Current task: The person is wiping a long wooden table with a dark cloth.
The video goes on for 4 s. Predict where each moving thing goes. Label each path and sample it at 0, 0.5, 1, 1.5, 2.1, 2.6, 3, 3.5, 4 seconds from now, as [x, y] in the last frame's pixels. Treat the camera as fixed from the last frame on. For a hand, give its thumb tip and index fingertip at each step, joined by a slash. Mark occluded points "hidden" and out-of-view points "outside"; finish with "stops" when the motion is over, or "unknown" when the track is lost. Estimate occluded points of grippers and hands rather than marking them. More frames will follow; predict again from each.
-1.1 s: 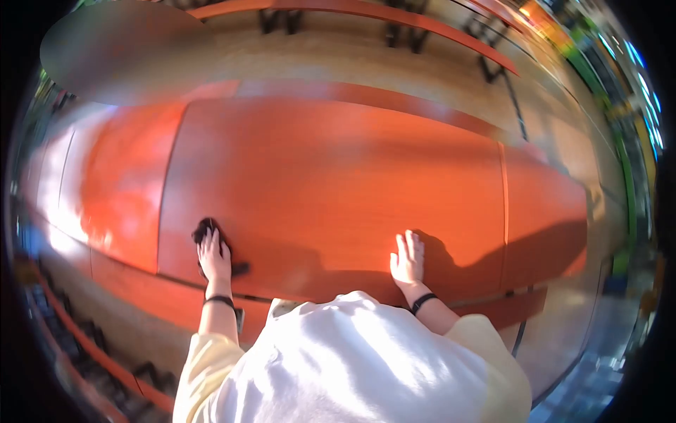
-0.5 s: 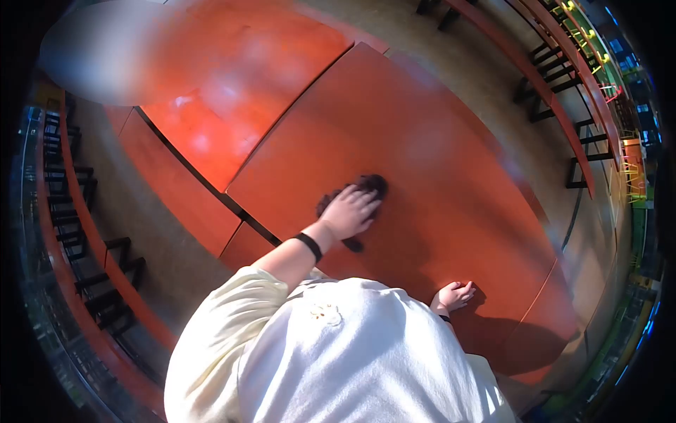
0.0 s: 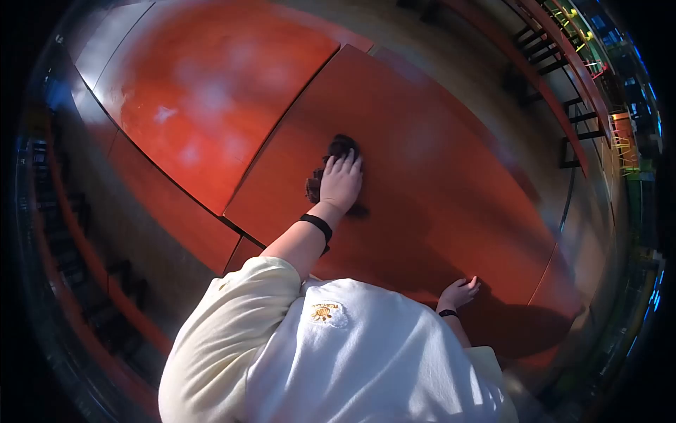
dark wiping cloth: [336, 174] [323, 138] [408, 163] [351, 77] [434, 197] [384, 254] [379, 257] [382, 257] [431, 256]
left hand: [359, 170]/[358, 153] [338, 135]/[337, 126] [425, 171]/[432, 159] [368, 68]/[364, 58] [445, 210]/[455, 200] [387, 273]/[402, 262] [378, 275]/[396, 267] [382, 276]/[399, 270] [423, 268]/[435, 259]
right hand: [466, 277]/[476, 275] [464, 279]/[476, 276] [463, 279]/[475, 276] [462, 279]/[475, 277] [460, 279]/[475, 276] [456, 273]/[472, 269] [443, 303]/[445, 296] [373, 371]/[377, 368] [469, 327]/[481, 328]

